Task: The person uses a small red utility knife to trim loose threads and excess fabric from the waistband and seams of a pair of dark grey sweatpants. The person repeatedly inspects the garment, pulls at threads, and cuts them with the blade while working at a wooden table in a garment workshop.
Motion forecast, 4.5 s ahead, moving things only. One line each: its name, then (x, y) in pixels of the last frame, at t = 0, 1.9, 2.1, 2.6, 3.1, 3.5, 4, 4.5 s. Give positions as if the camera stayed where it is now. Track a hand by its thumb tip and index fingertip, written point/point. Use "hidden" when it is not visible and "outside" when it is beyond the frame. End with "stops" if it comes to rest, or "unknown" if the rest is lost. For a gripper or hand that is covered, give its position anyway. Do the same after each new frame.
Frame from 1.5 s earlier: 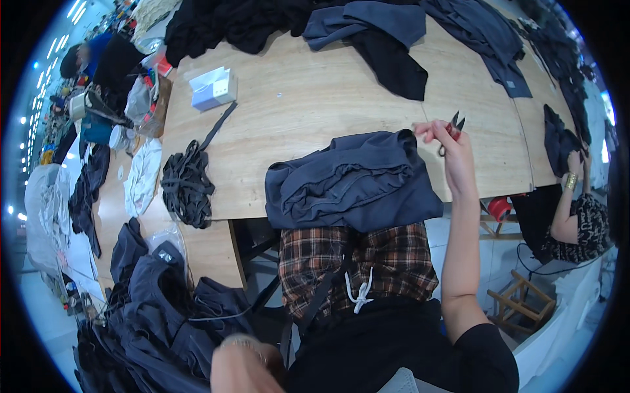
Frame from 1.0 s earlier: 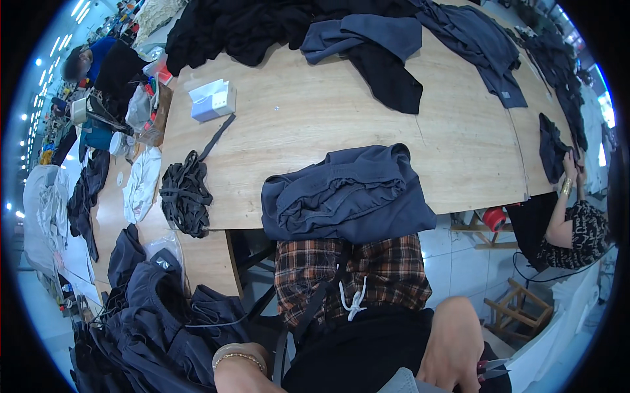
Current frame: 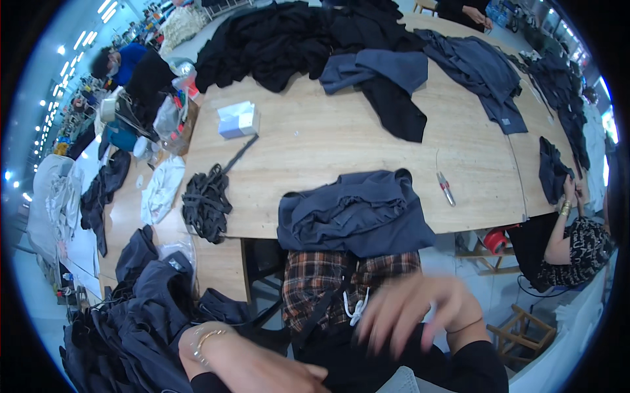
left hand: outside outside (300, 355)/(295, 352) (325, 348)/(315, 347) (316, 302)/(308, 304) (337, 237)/(334, 229) (332, 226)/(327, 220) (314, 220)/(316, 222)
right hand: (424, 321)/(405, 327) outside (422, 341)/(426, 338) (401, 330)/(409, 328) (394, 289)/(401, 291) (436, 222)/(440, 223) (446, 194)/(456, 196) (454, 182)/(444, 183)

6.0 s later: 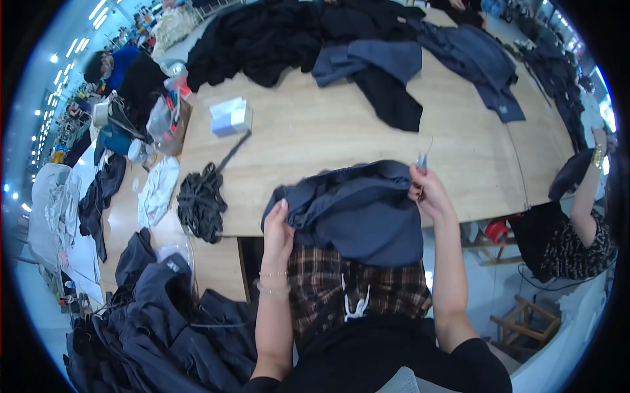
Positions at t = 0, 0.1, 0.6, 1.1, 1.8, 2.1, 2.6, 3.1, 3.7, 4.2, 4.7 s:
dark grey shorts: (349, 209) (348, 211) (349, 211) (294, 109) (320, 163) (320, 166) (331, 169) stops
red thread snips: (421, 167) (421, 172) (411, 174) (476, 41) (400, 219) (371, 227) (416, 205) (420, 199) (400, 219) (400, 215) (380, 192)
left hand: (284, 200)/(293, 197) (284, 200)/(292, 197) (299, 217)/(299, 209) (114, 185)/(95, 177) (248, 204)/(239, 192) (252, 196)/(240, 187) (382, 221)/(381, 204) (383, 208)/(383, 205) (381, 205)/(378, 205) (368, 197)/(368, 197) (331, 248)/(329, 220)
right hand: (407, 160)/(410, 167) (412, 169)/(413, 176) (398, 180)/(405, 182) (431, 36)/(454, 41) (387, 221)/(384, 221) (359, 232)/(364, 230) (403, 212)/(409, 213) (418, 200)/(417, 204) (396, 222)/(405, 218) (398, 216)/(407, 212) (381, 195)/(381, 192)

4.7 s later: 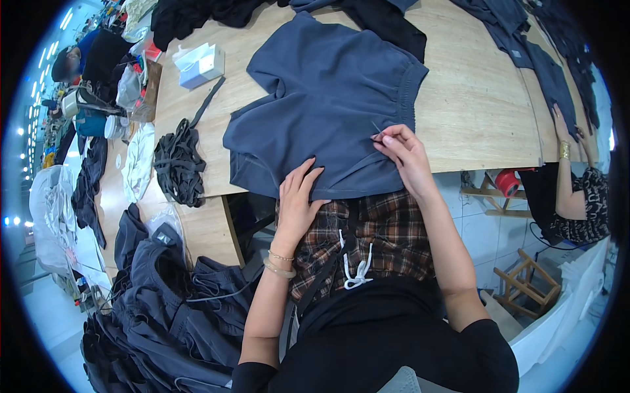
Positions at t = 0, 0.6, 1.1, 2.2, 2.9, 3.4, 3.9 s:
red thread snips: (381, 135) (375, 142) (355, 169) (342, 180) (344, 172) (505, 347) (377, 173)
left hand: (327, 201)/(322, 169) (323, 191)/(322, 184) (324, 191)/(325, 182) (321, 188)/(321, 183) (301, 188)/(303, 186) (328, 203)/(324, 213) (333, 198)/(337, 200)
right hand: (382, 138)/(382, 134) (374, 151)/(374, 143) (354, 175)/(358, 164) (343, 183)/(346, 176) (344, 176)/(344, 168) (516, 337)/(509, 367) (365, 177)/(362, 171)

